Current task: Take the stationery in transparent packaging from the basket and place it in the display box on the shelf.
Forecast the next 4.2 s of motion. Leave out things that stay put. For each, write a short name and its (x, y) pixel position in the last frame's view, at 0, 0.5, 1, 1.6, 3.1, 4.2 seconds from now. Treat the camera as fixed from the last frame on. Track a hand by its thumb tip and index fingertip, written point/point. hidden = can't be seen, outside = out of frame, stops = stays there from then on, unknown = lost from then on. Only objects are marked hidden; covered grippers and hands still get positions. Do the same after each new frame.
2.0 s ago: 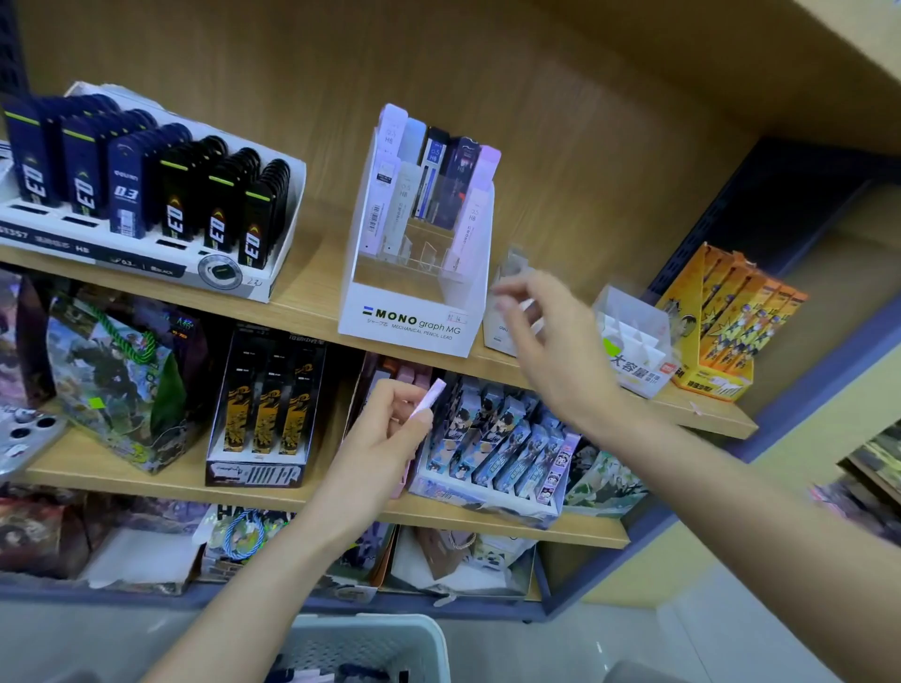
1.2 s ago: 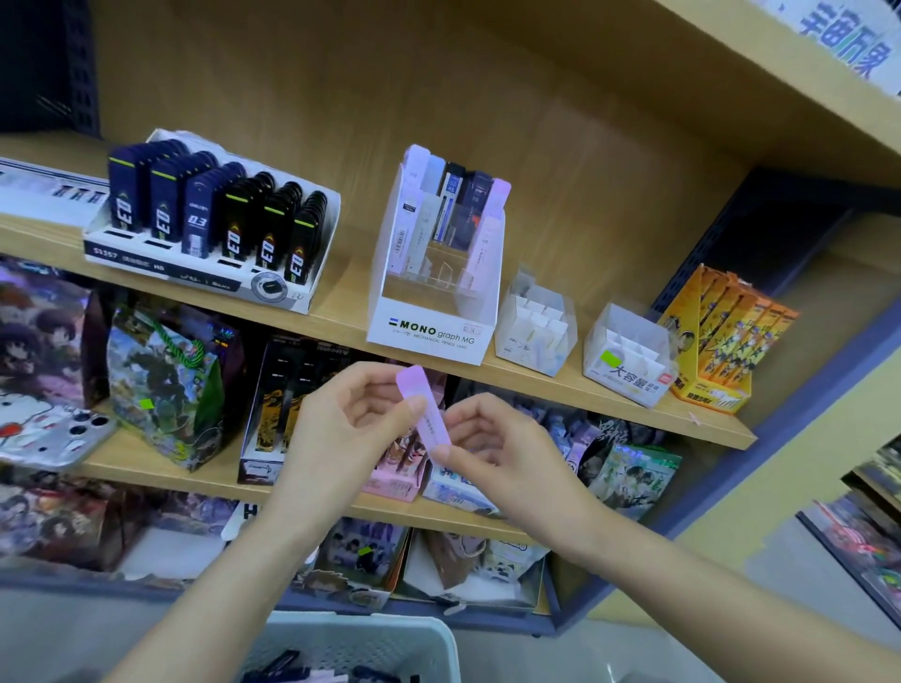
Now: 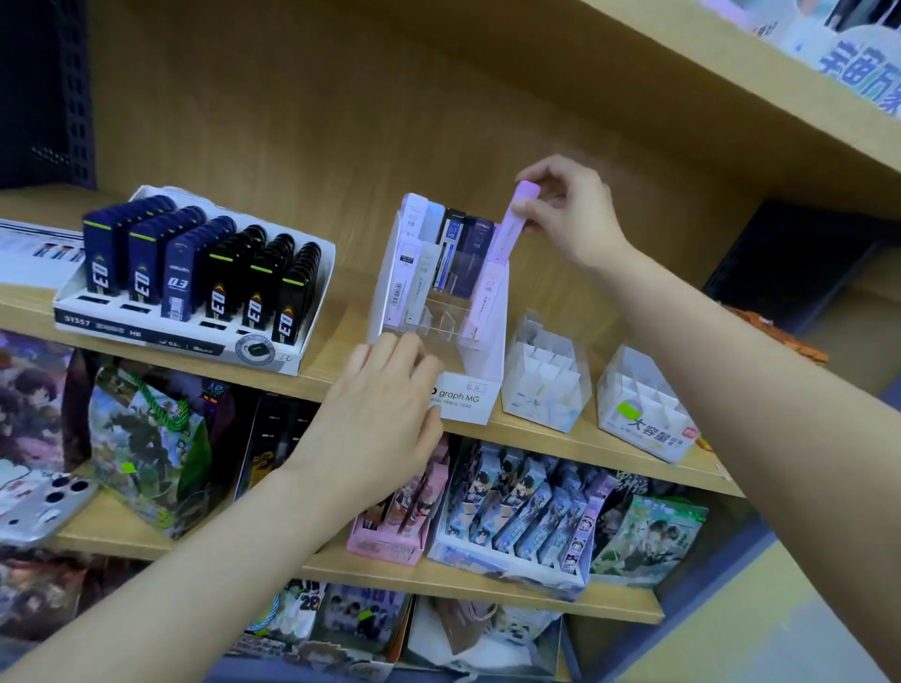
purple pencil lead case: (511, 224) (512, 223) (504, 252) (499, 254) hidden hidden
left hand: (431, 403)/(418, 389) (432, 403)/(421, 386) (431, 403)/(419, 388) (432, 406)/(420, 384) outside outside
right hand: (518, 203)/(516, 184) (519, 203)/(525, 186) (515, 231)/(510, 216) (481, 333)/(477, 307) outside outside

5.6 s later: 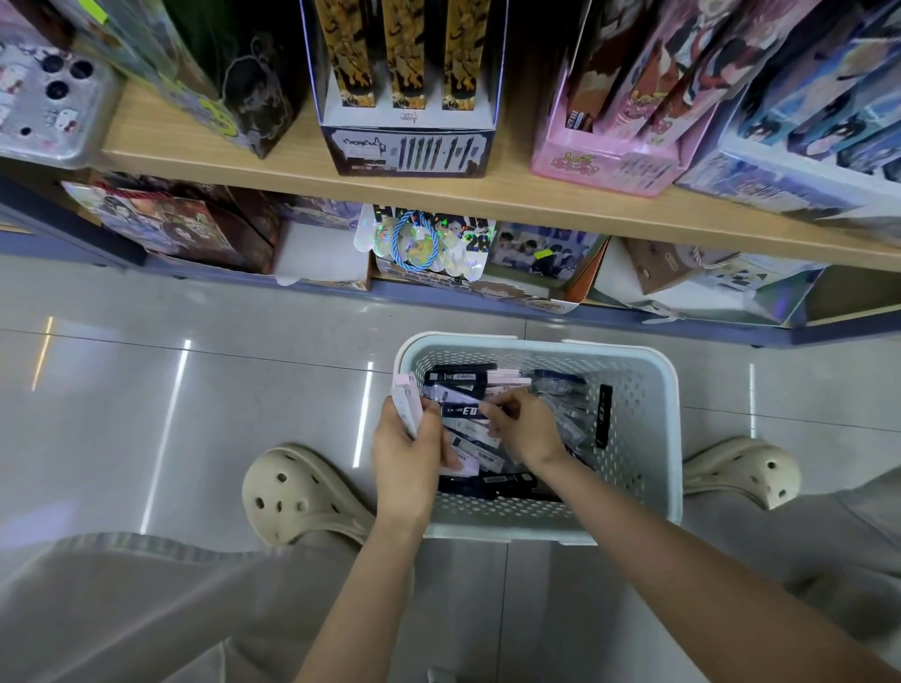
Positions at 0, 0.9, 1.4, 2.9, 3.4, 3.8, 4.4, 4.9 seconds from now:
black 0.3 pencil lead case: (602, 415) (597, 421) (595, 425) (602, 437) hidden hidden hidden hidden
light blue pencil lead case: (448, 396) (436, 375) (442, 378) outside hidden hidden hidden hidden
navy 0.3 pencil lead case: (465, 411) (466, 420) (470, 425) (212, 284) hidden hidden hidden hidden
pink pencil lead case: (410, 394) (431, 400) (436, 401) (111, 114) hidden hidden hidden hidden
pale grey pencil lead case: (405, 410) (425, 408) (430, 409) (71, 140) hidden hidden hidden hidden
left hand: (425, 403)/(431, 411) (458, 400)/(468, 402) (458, 401)/(466, 398) (268, 106)/(296, 159) unknown
right hand: (481, 405)/(488, 409) (566, 412)/(558, 390) (603, 411)/(596, 395) (595, 326)/(592, 405) unknown

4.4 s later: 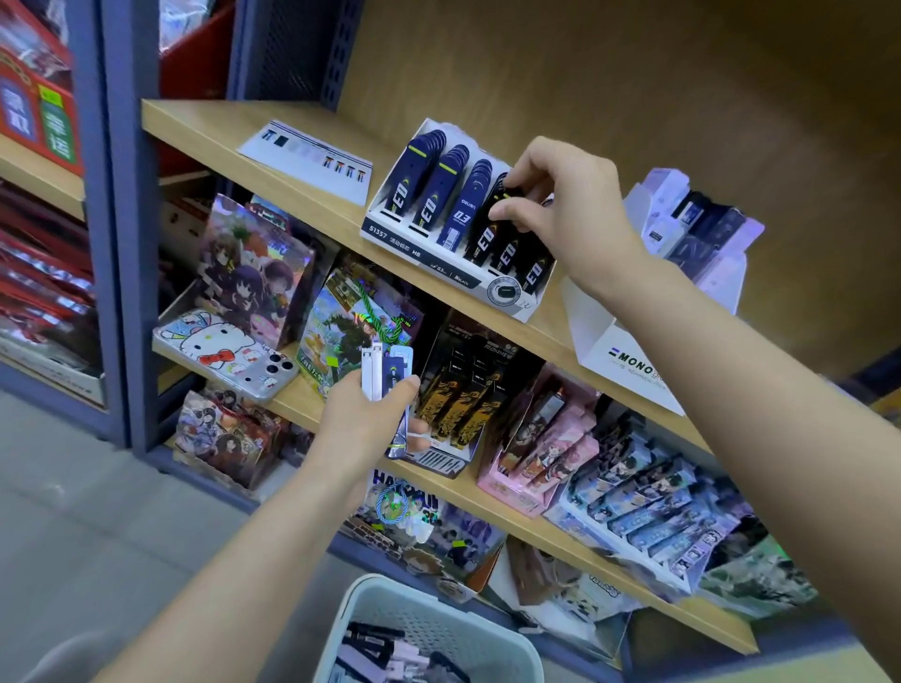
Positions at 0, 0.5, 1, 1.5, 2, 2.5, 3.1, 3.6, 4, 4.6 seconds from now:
black 0.3 pencil lead case: (493, 225) (514, 243) stops
light blue pencil lead case: (403, 356) (428, 377) (488, 413) (597, 421) (738, 283) (748, 190) (685, 193) (678, 203) stops
navy 0.3 pencil lead case: (394, 397) (406, 412) (431, 436) (514, 435) (524, 445) (524, 434) (554, 404) (652, 300) (631, 306) (638, 327)
pink pencil lead case: (377, 372) (393, 377) (422, 397) (505, 402) (520, 405) (519, 404) (543, 387) (641, 279) (611, 289) (593, 282)
pale grey pencil lead case: (367, 373) (381, 380) (410, 399) (491, 403) (508, 407) (505, 407) (527, 388) (621, 280) (593, 287) (575, 281)
left hand: (413, 374)/(410, 381) (432, 384)/(429, 385) (462, 400)/(466, 406) (545, 406)/(536, 423) (537, 424)/(546, 418) (541, 413)/(544, 413) (565, 388)/(573, 387) (665, 287)/(683, 281) (645, 296)/(634, 303) (636, 304)/(629, 308)
right hand: (489, 209)/(509, 195) (512, 241)/(516, 217) (502, 389)/(490, 386) (607, 407)/(610, 383) (759, 274)/(763, 256) (776, 189)/(772, 165) (696, 181)/(699, 162) (675, 201)/(677, 185) (739, 164)/(724, 147) (669, 342)/(679, 342)

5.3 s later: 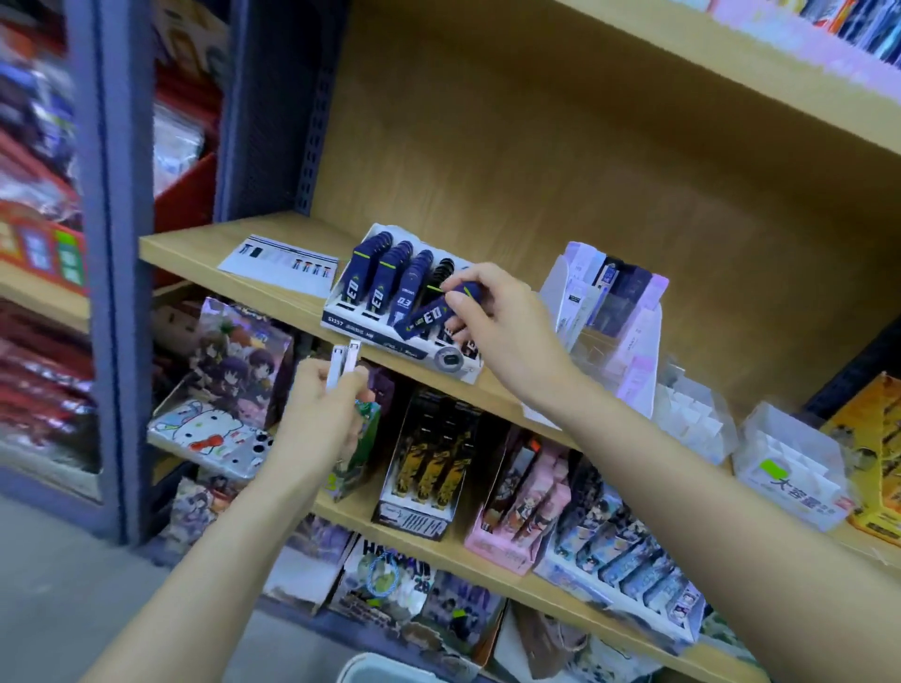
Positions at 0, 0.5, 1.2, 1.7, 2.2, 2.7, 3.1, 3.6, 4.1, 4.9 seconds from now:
navy 0.3 pencil lead case: (438, 310) (381, 286) (378, 290) stops
pink pencil lead case: (351, 362) (325, 374) (320, 371) (419, 390) (623, 356) (644, 334) (631, 345) (648, 345) stops
pale grey pencil lead case: (335, 368) (331, 376) (334, 369) (386, 390) (457, 390) (506, 403) (520, 399) (532, 418) (603, 392) (564, 311)
left hand: (355, 364)/(351, 379) (328, 357)/(342, 364) (322, 350)/(340, 365) (409, 385)/(401, 395) (473, 390)/(472, 414) (519, 406)/(522, 415) (531, 395)/(533, 404) (563, 419)/(577, 427) (599, 417)/(609, 404) (551, 335)/(539, 326)
right hand: (454, 290)/(442, 289) (378, 257)/(376, 262) (370, 265)/(377, 252) (411, 375)/(405, 374) (655, 340)/(641, 336) (664, 312)/(656, 304) (645, 324)/(641, 312) (574, 409)/(570, 419) (669, 395)/(654, 377) (598, 293)/(605, 279)

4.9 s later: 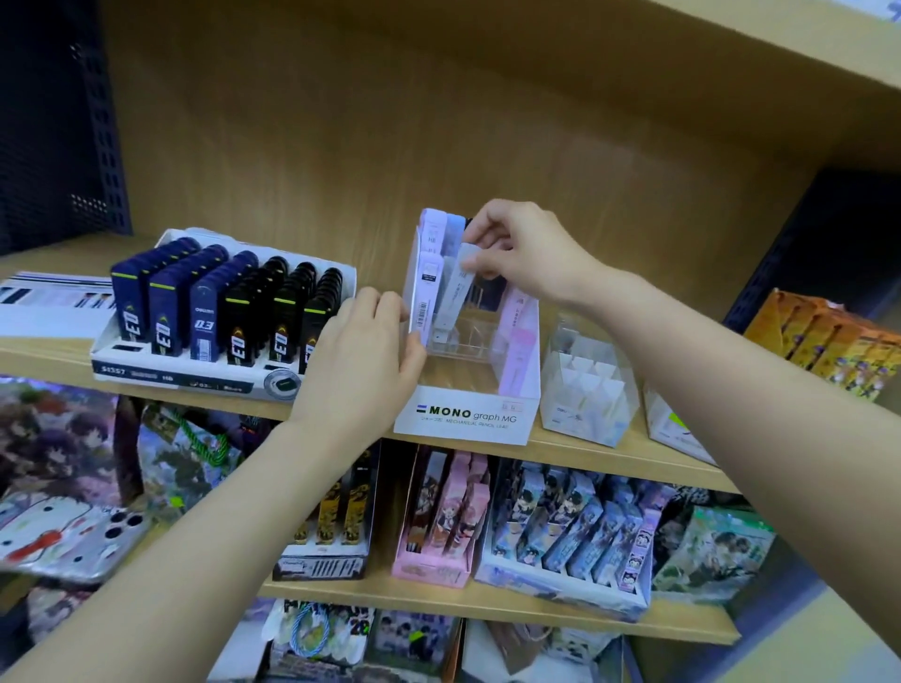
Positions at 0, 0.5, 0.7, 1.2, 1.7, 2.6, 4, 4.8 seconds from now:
left hand: (412, 327)/(399, 319) (399, 380)/(376, 378) (390, 479)/(372, 469) outside outside outside outside outside
right hand: (462, 265)/(465, 248) (469, 278)/(464, 260) (484, 364)/(480, 357) outside outside outside outside outside

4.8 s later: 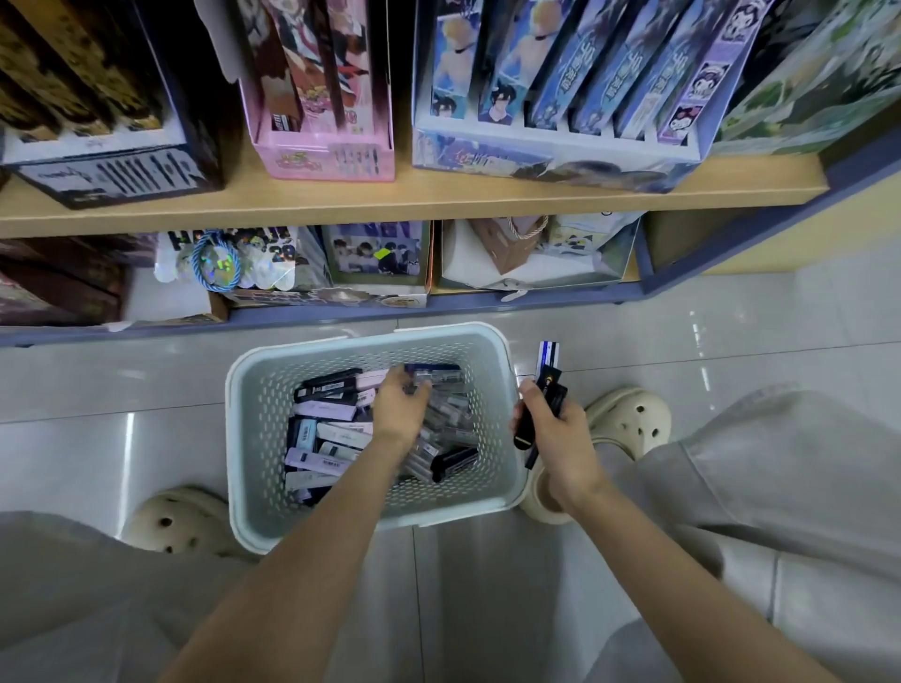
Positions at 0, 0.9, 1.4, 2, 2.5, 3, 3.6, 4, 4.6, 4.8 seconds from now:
black lead case with blue and white stripes: (545, 430) (524, 416) (457, 433) (378, 466) hidden hidden hidden hidden hidden hidden
bunch of dark pencil lead cases: (541, 394) (512, 391) (407, 412) (174, 379) outside hidden hidden hidden hidden hidden
left hand: (425, 380)/(406, 365) (409, 367)/(411, 358) (426, 383)/(414, 403) (140, 291)/(170, 345) unknown
right hand: (523, 380)/(518, 400) (490, 389)/(504, 408) (420, 414)/(429, 441) (376, 336)/(357, 395) outside/(42, 206) unknown

